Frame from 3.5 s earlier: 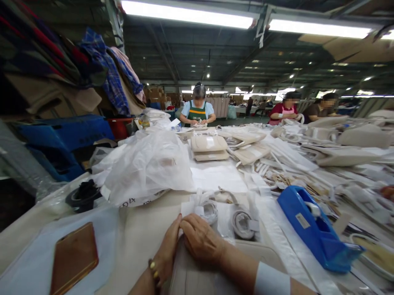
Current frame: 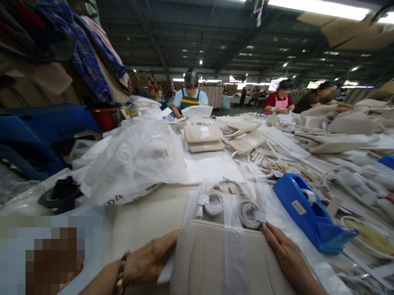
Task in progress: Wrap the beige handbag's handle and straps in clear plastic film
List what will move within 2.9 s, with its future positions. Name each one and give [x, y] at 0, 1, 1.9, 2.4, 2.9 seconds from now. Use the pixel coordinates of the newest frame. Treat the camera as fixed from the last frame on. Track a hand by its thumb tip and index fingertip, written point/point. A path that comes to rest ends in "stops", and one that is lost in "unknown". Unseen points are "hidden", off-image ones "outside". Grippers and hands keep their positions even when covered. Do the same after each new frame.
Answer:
beige handbag with coiled straps: [227, 246] [230, 252] [234, 241] [225, 206] [225, 142]
right hand: [264, 227]/[260, 220] [264, 225]/[256, 221] [267, 213]/[260, 232] [258, 197]/[255, 205] [244, 122]/[240, 129]

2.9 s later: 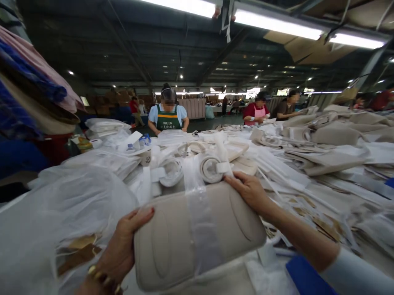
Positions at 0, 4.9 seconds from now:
beige handbag with coiled straps: [197, 220] [188, 152]

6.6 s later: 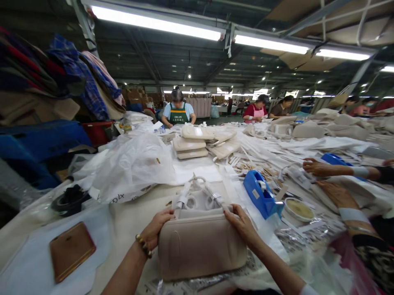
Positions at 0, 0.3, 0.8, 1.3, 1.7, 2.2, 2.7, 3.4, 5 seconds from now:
beige handbag with coiled straps: [200, 234] [201, 234] [202, 229] [200, 228] [202, 228] [201, 228] [202, 228] [205, 230] [211, 219]
left hand: [178, 219]/[181, 215] [178, 216]/[182, 211] [180, 220]/[179, 213] [173, 223]/[171, 222] [177, 227]/[177, 217] [180, 218]/[180, 221] [180, 216]/[177, 218] [182, 198]/[175, 200] [201, 188]/[202, 194]
right hand: [227, 211]/[226, 210] [228, 209]/[225, 206] [231, 205]/[226, 207] [229, 203]/[232, 218] [227, 204]/[232, 219] [223, 204]/[227, 219] [217, 209]/[219, 216] [217, 209]/[217, 215] [299, 207]/[298, 209]

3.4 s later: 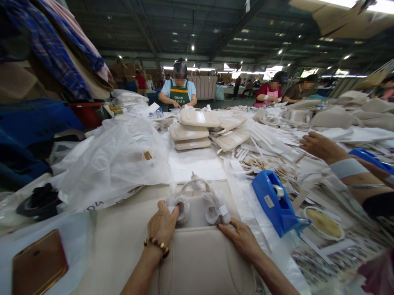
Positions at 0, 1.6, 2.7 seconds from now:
beige handbag with coiled straps: [203, 250] [211, 229] [206, 219]
clear plastic film strip: hidden [246, 211] [241, 189]
left hand: [177, 206]/[168, 207] [201, 189]/[201, 196] [200, 188]/[203, 193]
right hand: [220, 224]/[219, 228] [326, 224]/[322, 223] [239, 197]/[237, 201]

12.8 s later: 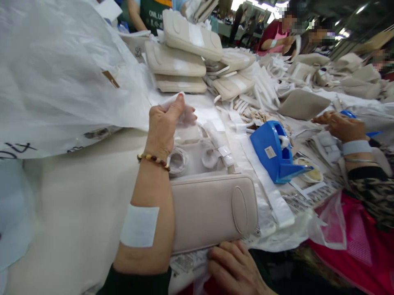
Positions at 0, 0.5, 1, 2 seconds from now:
beige handbag with coiled straps: [203, 201] [207, 199] [209, 194] [199, 193]
clear plastic film strip: [179, 107] [178, 107] [182, 107] [190, 184]
left hand: [184, 94]/[192, 109] [188, 99]/[189, 117] [195, 105]/[197, 119] unknown

